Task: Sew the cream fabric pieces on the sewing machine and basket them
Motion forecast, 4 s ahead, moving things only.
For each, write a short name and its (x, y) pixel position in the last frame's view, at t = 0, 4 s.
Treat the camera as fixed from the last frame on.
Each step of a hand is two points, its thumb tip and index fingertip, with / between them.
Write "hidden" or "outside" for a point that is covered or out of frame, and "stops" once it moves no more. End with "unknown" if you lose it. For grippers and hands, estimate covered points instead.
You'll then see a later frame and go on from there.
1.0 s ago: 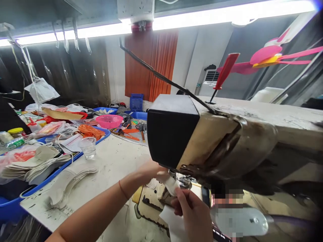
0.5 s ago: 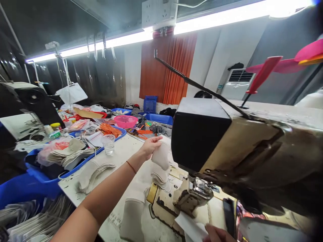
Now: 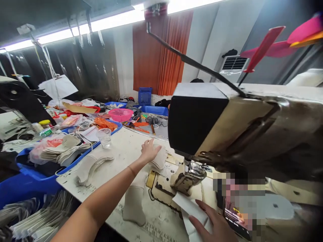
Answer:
cream fabric piece: (133, 203) (185, 185)
left hand: (159, 148)/(154, 142) (190, 157)/(187, 148)
right hand: (196, 212)/(195, 201) (192, 173)/(191, 176)

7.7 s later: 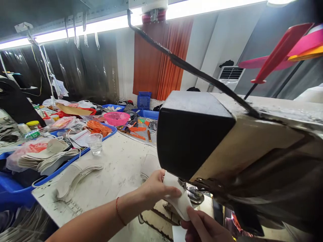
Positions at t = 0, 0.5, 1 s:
left hand: (182, 195)/(180, 188) (183, 194)/(180, 184) (185, 190)/(184, 179)

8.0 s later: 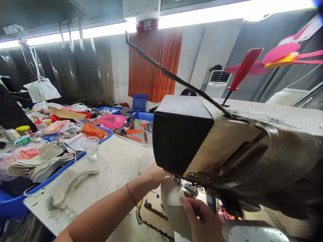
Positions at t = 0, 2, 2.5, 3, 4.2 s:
left hand: (181, 174)/(179, 164) (179, 207)/(177, 197) (176, 192)/(177, 188) (176, 182)/(174, 180) (183, 209)/(176, 193)

